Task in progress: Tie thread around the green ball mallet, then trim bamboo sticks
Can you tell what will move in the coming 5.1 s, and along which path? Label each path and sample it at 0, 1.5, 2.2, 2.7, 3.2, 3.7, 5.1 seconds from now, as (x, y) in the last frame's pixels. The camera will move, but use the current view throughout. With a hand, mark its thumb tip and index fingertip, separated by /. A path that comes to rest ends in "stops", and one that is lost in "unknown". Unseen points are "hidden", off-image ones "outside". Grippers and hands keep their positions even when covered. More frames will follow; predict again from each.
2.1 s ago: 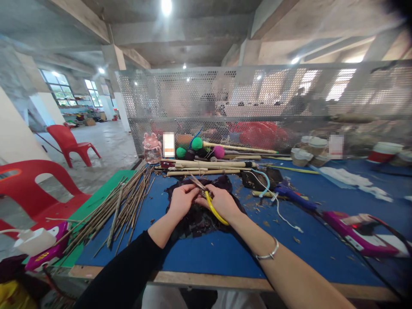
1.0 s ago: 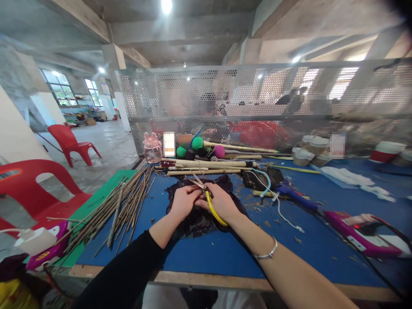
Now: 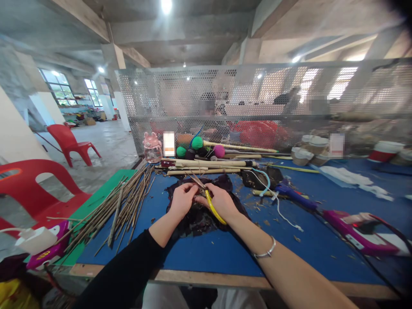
left hand: (198, 186)/(200, 188) (194, 182)/(193, 186) (199, 188)/(202, 185) (197, 187)/(200, 184) (197, 190)/(201, 188) (196, 189)/(199, 192) (149, 194)/(150, 196)
right hand: (198, 198)/(202, 190) (200, 197)/(204, 187) (196, 202)/(201, 187) (198, 199)/(202, 192) (196, 203)/(203, 189) (197, 201)/(203, 192) (205, 193)/(208, 186)

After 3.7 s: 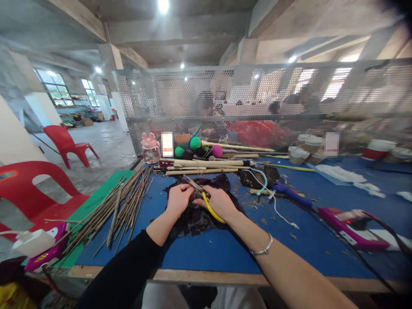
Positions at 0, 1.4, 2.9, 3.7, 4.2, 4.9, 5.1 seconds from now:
scissors with red and yellow handles: (204, 196) (209, 192) (217, 187) (218, 185) (229, 193) (248, 208) (244, 201)
thin bamboo stick: hidden (140, 207) (177, 178) (179, 180) (176, 180) (200, 185) (206, 188)
left hand: (194, 189)/(197, 191) (147, 195)/(148, 197) (182, 173)/(182, 177) (188, 178)/(188, 180) (187, 173)/(188, 174) (210, 178)/(211, 180) (218, 182)/(220, 185)
right hand: (195, 201)/(201, 192) (203, 192)/(206, 186) (207, 187)/(207, 185) (208, 187)/(209, 182) unknown

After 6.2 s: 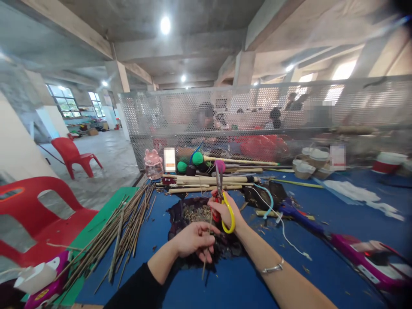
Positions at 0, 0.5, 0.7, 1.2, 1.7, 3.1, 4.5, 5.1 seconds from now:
scissors with red and yellow handles: (222, 201) (224, 208) (218, 207) (213, 221) stops
left hand: (215, 234)/(218, 231) (210, 221)/(213, 226) (209, 220)/(206, 224) (209, 221)/(204, 216) (210, 224)/(203, 218) (205, 219)/(202, 215) (201, 213)/(197, 213) (203, 214)/(202, 217)
right hand: (208, 200)/(213, 194) (209, 207)/(214, 198) (207, 212)/(210, 203) (202, 228)/(205, 208) (201, 229)/(204, 216) (200, 229)/(204, 214) (199, 230)/(205, 215) (200, 224)/(205, 218)

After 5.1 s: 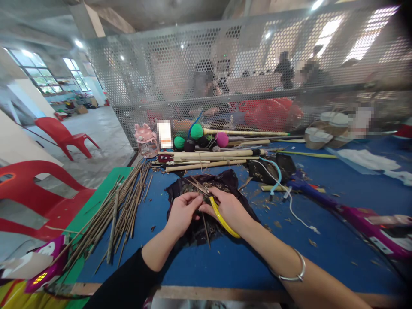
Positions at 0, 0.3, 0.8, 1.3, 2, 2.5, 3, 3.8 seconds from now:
thin bamboo stick: (205, 224) (205, 225) (204, 224) (206, 226) (201, 226) (201, 222) (205, 226) (211, 234)
left hand: (204, 196)/(203, 198) (204, 196)/(201, 198) (205, 197)/(201, 199) (205, 197)/(202, 201) (202, 195)/(197, 198) (207, 198)/(208, 203) (204, 197)/(208, 206) (212, 203)/(212, 207)
right hand: (201, 206)/(206, 198) (201, 206)/(207, 200) (198, 215)/(205, 193) (199, 214)/(204, 196) (199, 214)/(204, 194) (201, 207)/(207, 199) (201, 214)/(206, 192) (199, 216)/(204, 192)

